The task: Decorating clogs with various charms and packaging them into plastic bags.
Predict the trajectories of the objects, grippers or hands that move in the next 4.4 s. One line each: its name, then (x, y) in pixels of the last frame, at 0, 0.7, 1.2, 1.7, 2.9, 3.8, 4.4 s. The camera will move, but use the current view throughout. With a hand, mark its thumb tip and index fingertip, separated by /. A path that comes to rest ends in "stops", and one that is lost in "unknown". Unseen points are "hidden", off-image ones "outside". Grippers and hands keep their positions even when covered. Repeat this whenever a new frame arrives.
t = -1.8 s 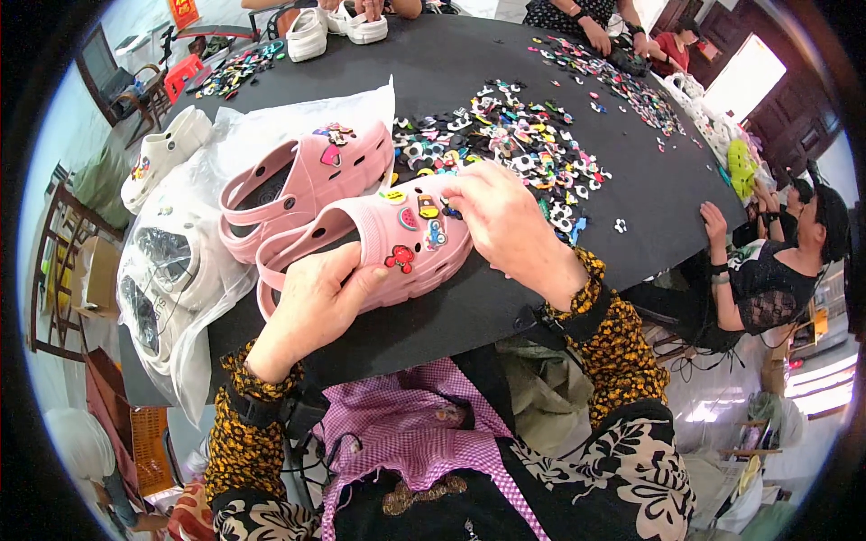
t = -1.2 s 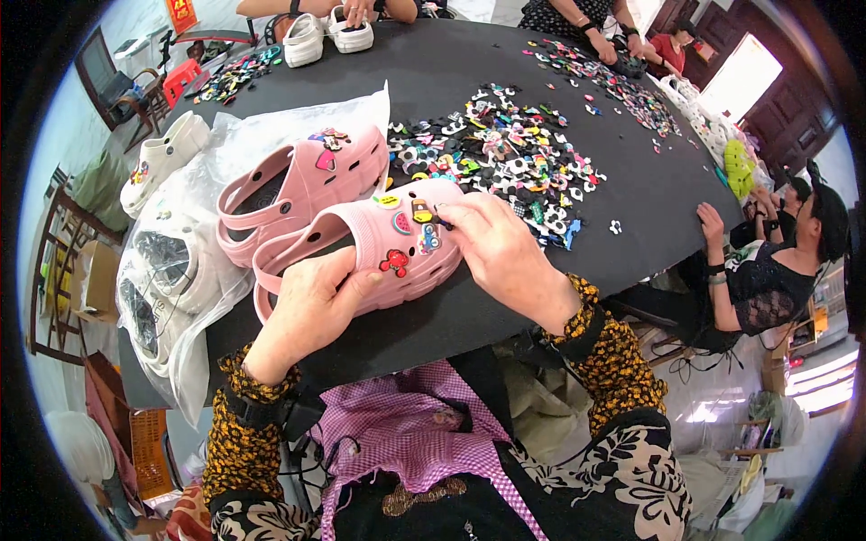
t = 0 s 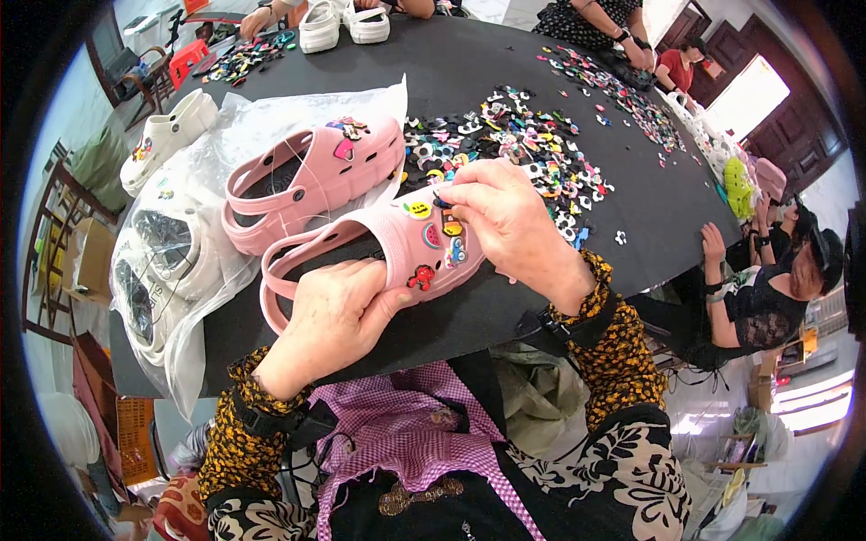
pink clog with red and fruit charms: (390, 252) (386, 253) (385, 245) (385, 242) (377, 257) (336, 299) (336, 299)
pink clog with heart charm: (317, 176) (317, 176) (317, 176) (317, 176) (341, 151) (413, 204) (412, 206)
small dark cartoon charm: (442, 202) (439, 196) (430, 199) (427, 209) (420, 201) hidden hidden
left hand: (407, 297)/(382, 292) (404, 297)/(383, 291) (402, 291)/(373, 289) (404, 293)/(376, 289) (318, 143)/(327, 144) (398, 209)/(383, 222) (407, 224)/(379, 230)
right hand: (459, 207)/(447, 192) (458, 198)/(451, 187) (462, 214)/(442, 204) (452, 225)/(434, 218) (444, 285)/(453, 193) (509, 141)/(504, 136) (518, 144)/(510, 139)

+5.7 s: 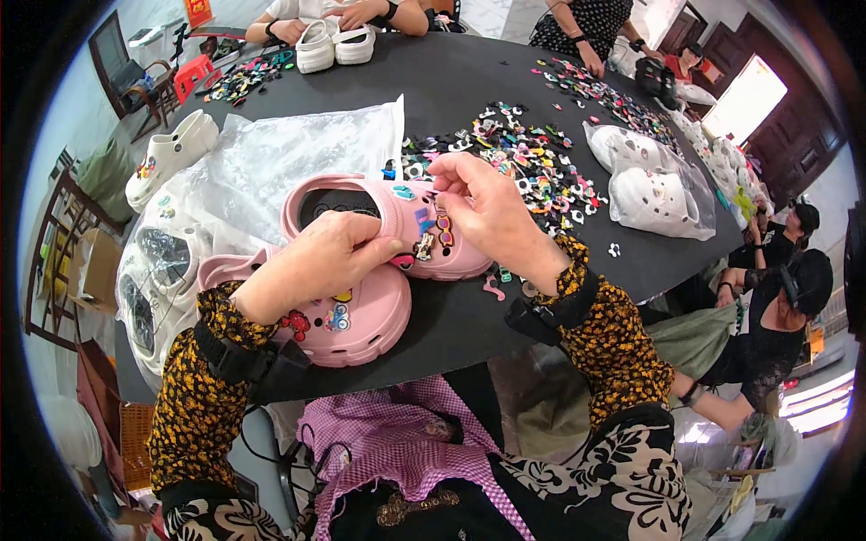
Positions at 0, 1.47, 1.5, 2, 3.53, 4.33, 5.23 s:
pink clog with red and fruit charms: (325, 315) (325, 315) (325, 315) (325, 315) (293, 307) (378, 364) (422, 294)
pink clog with heart charm: (392, 227) (383, 223) (381, 223) (379, 223) (345, 229) (373, 251) (474, 209)
small dark cartoon charm: hidden hidden hidden hidden (327, 279) (438, 352) (505, 310)
small pale shoe charm: (434, 183) (417, 211) (415, 211) (415, 215) hidden hidden hidden
left hand: (396, 248)/(368, 252) (401, 254)/(381, 257) (400, 254)/(381, 257) (401, 256)/(379, 261) (295, 309)/(291, 309) (343, 314)/(350, 300) (274, 219)/(274, 219)
right hand: (448, 194)/(436, 172) (449, 229)/(436, 226) (447, 231)/(434, 227) (433, 242)/(429, 222) (388, 206)/(375, 194) (423, 327)/(401, 296) (453, 280)/(446, 243)

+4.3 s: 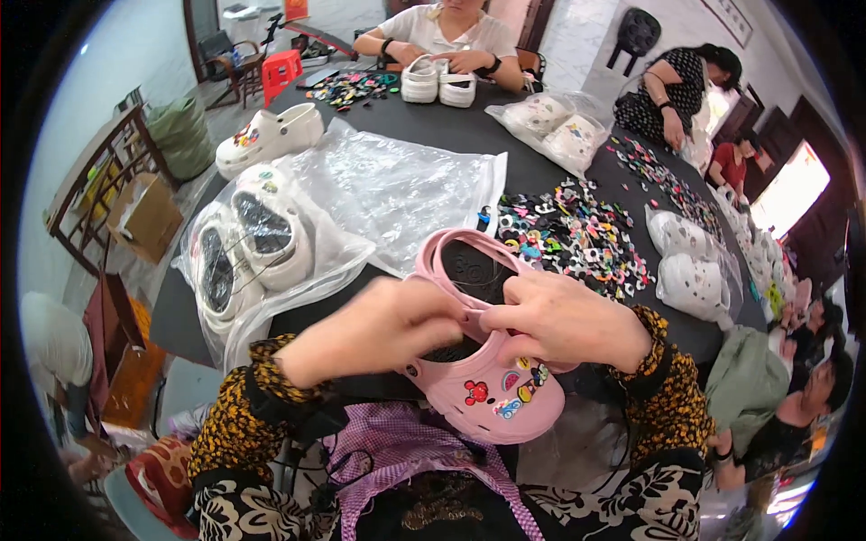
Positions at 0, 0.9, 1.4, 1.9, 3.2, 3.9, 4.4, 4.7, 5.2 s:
pink clog with red and fruit charms: (474, 379) (522, 327) (534, 340) stops
pink clog with heart charm: (490, 284) (580, 269) (633, 332) stops
empty translucent plastic bag: (406, 193) (403, 178) (460, 185) (495, 202) (510, 147) (465, 226) (494, 210) (448, 213) (443, 186)
small dark cartoon charm: (539, 373) (592, 352) stops
left hand: (450, 331)/(457, 321) (368, 230)/(367, 230) (424, 90)/(438, 78) (491, 268)/(546, 259) (432, 201)/(446, 174) (462, 243)/(487, 226) (478, 276)/(489, 167) (442, 257)/(434, 196) (401, 200)/(435, 163)
right hand: (509, 357)/(496, 327) (540, 323)/(539, 292) (590, 229)/(609, 164) (536, 242)/(537, 162) (547, 227)/(580, 151) (515, 251)/(516, 170) (554, 223)/(566, 169) (534, 256)/(527, 158) (567, 217)/(562, 174)

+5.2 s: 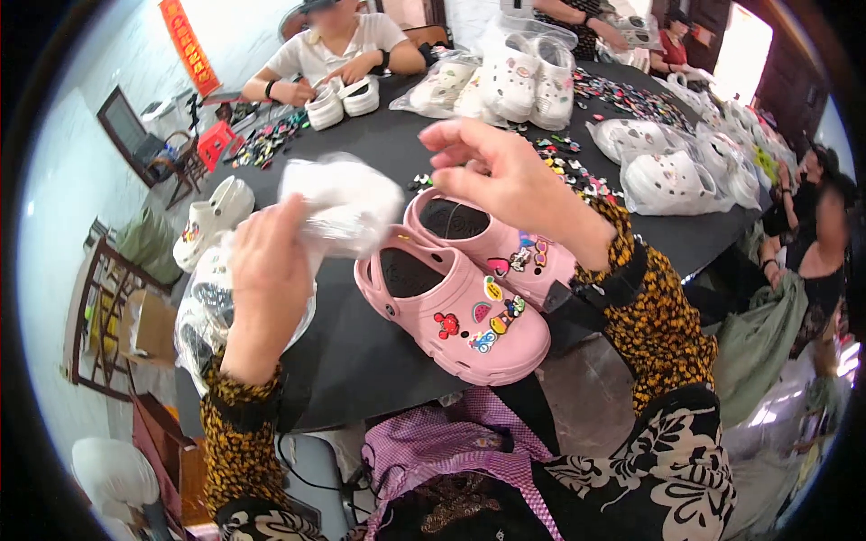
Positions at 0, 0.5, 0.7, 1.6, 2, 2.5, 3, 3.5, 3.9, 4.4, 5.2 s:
pink clog with red and fruit charms: (453, 308) (453, 318) (454, 315) (454, 323) (454, 324) (469, 311) (471, 320) (472, 321) (466, 329) stops
pink clog with heart charm: (498, 250) (497, 254) (494, 250) (488, 242) (458, 227) (510, 230) (498, 224) (501, 228) (497, 232) stops
empty translucent plastic bag: (338, 206) (398, 242) (405, 245) (395, 264) (387, 312) (390, 225) (395, 247) (394, 252) (398, 250) (403, 234) (397, 245)
left hand: (292, 239)/(299, 197) (397, 287)/(407, 273) (402, 286)/(409, 276) (453, 247)/(444, 274) (466, 285)/(448, 288) (414, 282)/(409, 252) (412, 266)/(418, 271) (375, 281)/(377, 274) (395, 313)/(380, 285) (397, 269)/(397, 270) (422, 261)/(430, 273)
right hand: (439, 183)/(423, 143) (480, 279)/(456, 228) (475, 281)/(448, 221) (483, 284)/(452, 211) (469, 287)/(442, 221) (463, 282)/(445, 210) (456, 309)/(418, 235) (442, 317)/(409, 251) (437, 313)/(404, 264) (437, 311)/(413, 268) (432, 316)/(402, 229)

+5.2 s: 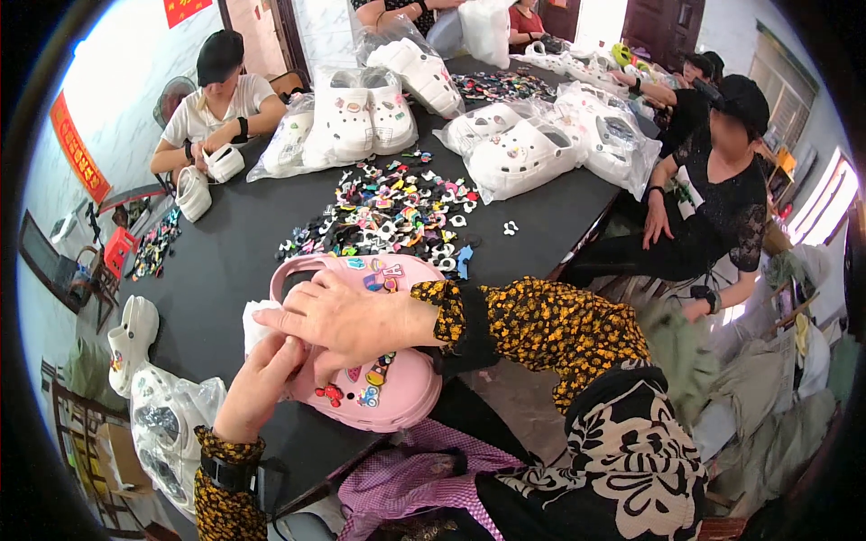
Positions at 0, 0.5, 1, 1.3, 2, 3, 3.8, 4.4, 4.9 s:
pink clog with red and fruit charms: (352, 383) (362, 358) (360, 369) (357, 373) (383, 231) (534, 89) stops
pink clog with heart charm: (363, 277) (384, 279) (363, 266) (347, 270) (486, 218) (456, 74) stops
empty translucent plastic bag: (264, 327) (265, 337) (280, 333) (272, 344) (342, 149) hidden hidden hidden hidden
clear printed shoe bag: (359, 115) (359, 115) (359, 115) (359, 115) (359, 115) (359, 115) (359, 115) (360, 113) (364, 167)
pair of white clogs with charms: (359, 118) (359, 118) (359, 118) (359, 118) (359, 118) (359, 118) (359, 118) (361, 113) (365, 168)
left hand: (290, 334)/(306, 339) (233, 377)/(231, 364) (260, 396)/(254, 382) (267, 390)/(254, 378) (249, 360)/(240, 343) (282, 357)/(275, 341) (325, 167)/(309, 160) (327, 155)/(324, 156) (298, 213)/(298, 205)
right hand: (321, 379)/(260, 314) (367, 325)/(322, 284) (350, 347)/(313, 334) (347, 363)/(312, 341) (397, 202)/(397, 175) (416, 185)/(416, 171) (428, 217)/(415, 212) (429, 242)/(416, 241) (442, 200)/(434, 203)

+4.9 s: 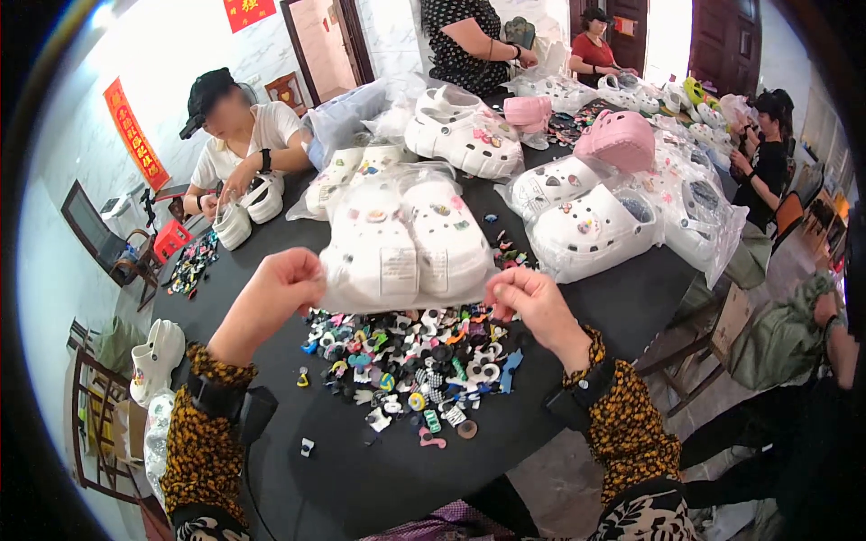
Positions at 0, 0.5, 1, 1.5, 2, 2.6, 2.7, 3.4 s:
clear printed shoe bag: (405, 241) (342, 264) (338, 283) (282, 400) (308, 387) (273, 448) (281, 446) (299, 430)
pair of white clogs with charms: (405, 243) (342, 267) (340, 283) (285, 396) (308, 387) (273, 444) (281, 443) (323, 415)
left hand: (321, 290)/(322, 281) (233, 294)/(232, 295) (226, 307)/(225, 308) (207, 446)/(209, 441) (272, 487)/(245, 457) (275, 486)/(269, 477) (274, 483)/(265, 474) (304, 498)/(296, 494)
right hand: (496, 287)/(487, 289) (497, 279)/(488, 280) (503, 280)/(494, 279) (508, 252)/(497, 248) (358, 255)/(362, 229) (340, 390)/(330, 392) (358, 388)/(343, 391) (363, 371)/(321, 347)

